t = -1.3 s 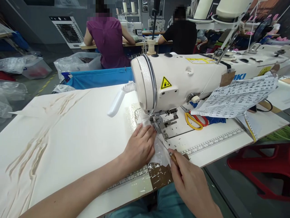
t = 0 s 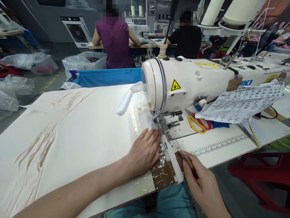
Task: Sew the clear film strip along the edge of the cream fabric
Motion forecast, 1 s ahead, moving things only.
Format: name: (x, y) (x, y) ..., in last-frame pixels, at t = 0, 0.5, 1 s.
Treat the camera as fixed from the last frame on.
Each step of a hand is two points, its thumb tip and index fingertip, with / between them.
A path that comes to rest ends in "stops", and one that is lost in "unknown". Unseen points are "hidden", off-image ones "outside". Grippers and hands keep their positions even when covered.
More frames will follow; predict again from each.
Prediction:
wooden-handled awl: (187, 160) (171, 157) (163, 142)
sheer cream fabric piece: (149, 126) (146, 121) (146, 118)
left hand: (160, 148)/(162, 135) (158, 141)/(159, 130) (155, 138)/(158, 130)
right hand: (184, 162)/(179, 151) (168, 156)/(161, 150) (161, 148)/(157, 144)

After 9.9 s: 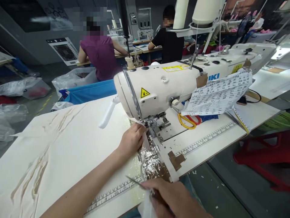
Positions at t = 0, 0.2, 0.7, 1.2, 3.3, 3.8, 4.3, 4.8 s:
wooden-handled awl: (150, 190) (162, 160) (155, 142) (154, 141) hidden hidden (181, 180) (170, 167)
sheer cream fabric piece: (146, 145) (155, 170) (151, 156) (151, 155) (168, 175) (163, 184) (163, 181) (154, 182)
left hand: (145, 131)/(146, 131) (145, 131)/(147, 132) (145, 130)/(147, 131) (144, 130)/(146, 131) (141, 144)/(150, 135) (139, 141)/(149, 133) (141, 137)/(149, 132) (142, 136)/(149, 132)
right hand: (156, 191)/(144, 180) (163, 165)/(158, 152) (159, 146)/(155, 140) (159, 145)/(155, 139) unknown

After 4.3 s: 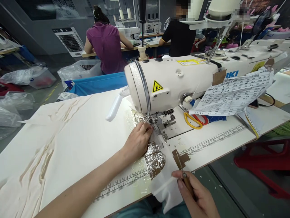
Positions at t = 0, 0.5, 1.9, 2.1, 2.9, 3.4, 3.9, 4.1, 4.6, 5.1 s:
wooden-handled awl: (186, 179) (175, 165) (167, 150) (158, 154) (160, 136) (161, 138) (158, 136) (157, 135) (158, 134) (160, 135)
sheer cream fabric piece: (166, 179) (158, 179) (157, 161) (151, 165) (151, 144) (151, 144) (151, 146) (151, 145) (151, 144) (149, 141)
left hand: (146, 133)/(154, 129) (147, 132)/(154, 128) (148, 135)/(152, 128) (150, 134)/(153, 129) (149, 124)/(150, 127) (149, 125)/(150, 127) (151, 125)/(150, 127) (151, 125)/(150, 126) (146, 124)/(148, 126) (147, 124)/(148, 125)
right hand: (179, 178)/(173, 174) (171, 170)/(164, 164) (164, 151)/(158, 145) (159, 157)/(149, 147) (164, 142)/(159, 136) stops

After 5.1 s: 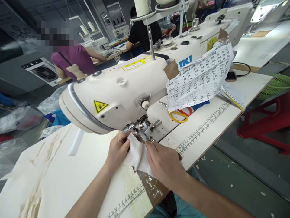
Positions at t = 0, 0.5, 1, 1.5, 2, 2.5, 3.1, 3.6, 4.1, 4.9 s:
wooden-handled awl: (147, 142) (147, 140) (148, 143) (168, 186) (171, 187) (165, 180) (155, 171) (149, 160) (152, 165) (169, 162)
sheer cream fabric piece: (137, 154) (138, 153) (140, 158) (156, 180) (157, 183) (155, 176) (149, 170) (143, 164) (146, 164) (129, 141)
left hand: (131, 136)/(133, 136) (131, 136)/(134, 136) (130, 140)/(138, 139) (138, 149)/(143, 140) (141, 151)/(141, 138) (143, 156)/(143, 140) (142, 157)/(143, 141) (135, 149)/(138, 137) (143, 155)/(143, 141) (145, 157)/(144, 143)
right hand: (150, 149)/(146, 144) (151, 151)/(147, 145) (155, 154)/(150, 147) (179, 194)/(165, 184) (178, 191)/(163, 178) (173, 185)/(159, 172) (163, 176)/(152, 166) (155, 165)/(148, 156) (158, 170)/(150, 161) (168, 166)/(162, 156)

